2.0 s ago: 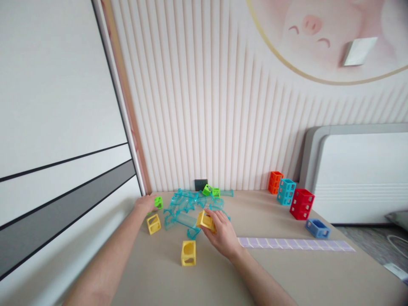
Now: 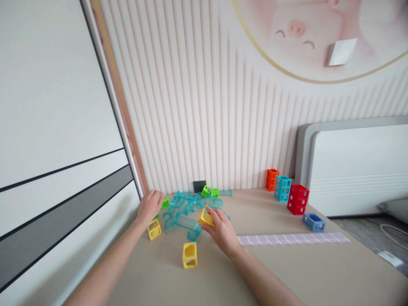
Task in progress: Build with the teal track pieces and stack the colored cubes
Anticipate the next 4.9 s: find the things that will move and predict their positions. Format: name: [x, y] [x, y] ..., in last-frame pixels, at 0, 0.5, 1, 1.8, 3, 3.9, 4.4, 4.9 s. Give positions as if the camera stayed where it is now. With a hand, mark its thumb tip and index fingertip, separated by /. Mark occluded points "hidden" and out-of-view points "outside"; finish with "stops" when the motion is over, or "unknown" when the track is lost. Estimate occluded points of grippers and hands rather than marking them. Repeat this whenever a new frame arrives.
yellow cube: [204, 217] [190, 232] [171, 244] [165, 242] stops
yellow cube: [211, 221] [204, 233] [235, 210] [237, 212] stops
blue cube: [314, 222] [314, 222] [314, 222] [290, 217] [197, 207] stops
red cube: [296, 207] [296, 207] [296, 207] [296, 207] hidden [207, 217] [190, 228] [161, 222]
red cube: [298, 200] [298, 200] [298, 200] [298, 200] [298, 200] [219, 211] [212, 228] [212, 223]
red cube: [301, 191] [301, 191] [301, 191] [301, 191] [301, 191] [231, 206] [221, 216] [220, 214]
left hand: [165, 197]/[164, 195] [184, 236]/[190, 218] [168, 247]/[172, 236] [179, 270]/[189, 251] [181, 263]/[189, 245] [206, 230]/[201, 206] [192, 228]/[194, 215] [166, 222]/[162, 210]
right hand: [203, 226]/[205, 207] [198, 241]/[197, 221] [231, 208]/[232, 203] [300, 218]/[291, 212] [269, 177]/[274, 170] [225, 207]/[232, 197] [219, 220]/[222, 204] [218, 220]/[220, 206]

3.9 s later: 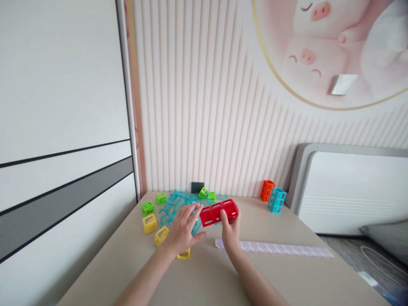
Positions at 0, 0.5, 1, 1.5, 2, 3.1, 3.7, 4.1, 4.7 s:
red cube: [207, 217] [191, 225] [162, 216] [142, 246] [148, 243] stops
red cube: [219, 212] [211, 228] [211, 224] [212, 224] [194, 246] [176, 204] stops
red cube: [231, 209] [221, 218] [219, 216] [219, 215] [207, 240] [225, 202] stops
teal cube: [274, 207] [274, 207] [274, 207] [274, 207] [274, 207] [274, 207] [273, 206] [272, 206] [208, 196]
teal cube: [277, 201] [277, 201] [277, 201] [277, 201] [277, 201] [277, 201] [277, 201] [275, 199] [219, 198]
teal cube: [279, 194] [279, 194] [279, 194] [279, 194] [279, 194] [279, 194] [279, 194] [278, 193] [230, 200]
left hand: [203, 229]/[202, 206] [189, 226]/[195, 214] [166, 218]/[162, 205] [143, 247]/[143, 230] [191, 254]/[192, 229] [176, 208]/[175, 201] [174, 205]/[175, 195] [173, 206]/[175, 197] [195, 211]/[195, 201]
right hand: [224, 210]/[231, 202] [218, 222]/[221, 207] [216, 221]/[218, 208] [216, 220]/[217, 210] [201, 249]/[203, 230] [224, 203]/[227, 200] [258, 187]/[259, 182] [274, 198]/[279, 193] [226, 202]/[227, 203]

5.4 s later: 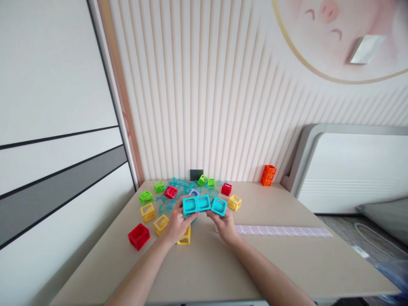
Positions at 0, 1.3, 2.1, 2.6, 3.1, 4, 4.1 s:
teal cube: [189, 205] [177, 203] [178, 203] [178, 203] [178, 200] [182, 199] [182, 199]
teal cube: [203, 202] [203, 210] [211, 196] [216, 198] [223, 196] [215, 206] [215, 206]
teal cube: [219, 206] [219, 220] [222, 198] [224, 198] [229, 194] stops
left hand: [197, 212]/[199, 209] [178, 202]/[185, 207] [178, 198]/[185, 204] [179, 198]/[186, 204] [179, 198]/[184, 197] [184, 202]/[183, 202] [184, 203]/[183, 202]
right hand: [207, 212]/[207, 215] [211, 218]/[210, 217] [221, 204]/[219, 206] [224, 202]/[221, 203] [222, 201]/[219, 201] [213, 212]/[213, 211] [213, 212]/[213, 211]

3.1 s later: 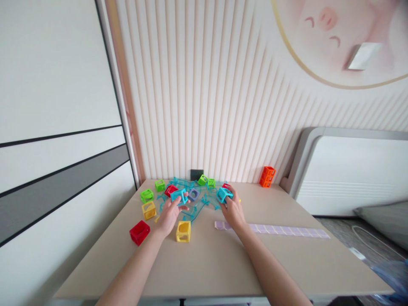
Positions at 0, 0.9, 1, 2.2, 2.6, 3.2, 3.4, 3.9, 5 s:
teal cube: [222, 196] [215, 205] [215, 206] [210, 209] stops
orange cube: [265, 183] [265, 183] [265, 183] [265, 183] [265, 183] [265, 183] [265, 183] [265, 183] [222, 186]
orange cube: [268, 177] [268, 177] [268, 177] [268, 177] [268, 177] [268, 177] [268, 177] [268, 177] [234, 183]
orange cube: [270, 170] [270, 170] [270, 170] [270, 170] [270, 170] [270, 170] [270, 170] [270, 170] [239, 183]
left hand: [180, 196]/[185, 196] [184, 201]/[183, 201] [184, 201]/[183, 201] [183, 204]/[182, 202] [183, 204]/[183, 203] [182, 202]/[181, 196] stops
right hand: [221, 201]/[219, 200] [212, 211]/[213, 211] [212, 212]/[212, 211] [210, 214]/[208, 211] [211, 212]/[208, 210] [211, 213]/[208, 212] [211, 213]/[208, 212] [219, 199]/[216, 197] unknown

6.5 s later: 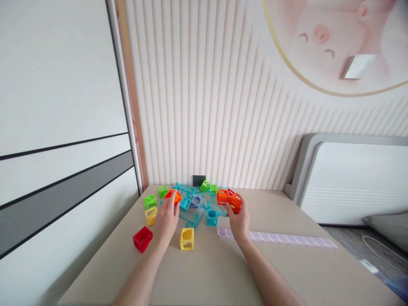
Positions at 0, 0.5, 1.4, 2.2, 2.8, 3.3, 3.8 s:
orange cube: [223, 197] [217, 199] [202, 198] stops
orange cube: [235, 201] [228, 197] [230, 195] [217, 202] stops
lilac snake puzzle: [275, 238] [275, 238] [275, 238] [275, 238] [269, 240] [237, 204] [239, 208]
left hand: [178, 203]/[177, 191] [171, 208]/[177, 196] [191, 216]/[196, 208] [193, 222]/[198, 224] [208, 232]/[209, 215] [195, 218]/[198, 209] [200, 224]/[201, 216]
right hand: [227, 202]/[234, 194] [222, 204]/[220, 195] [224, 201]/[222, 191] [230, 210]/[226, 209] [247, 234]/[241, 230] [224, 210]/[223, 200] [228, 215]/[233, 211]

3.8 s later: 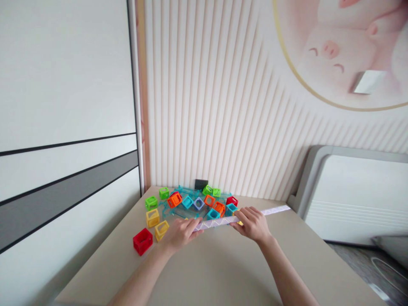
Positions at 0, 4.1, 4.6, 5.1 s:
lilac snake puzzle: [242, 217] [223, 190] [219, 180] [213, 175]
left hand: [201, 230]/[202, 222] [204, 199]/[203, 193] [199, 189]/[199, 184] [203, 186]/[200, 179]

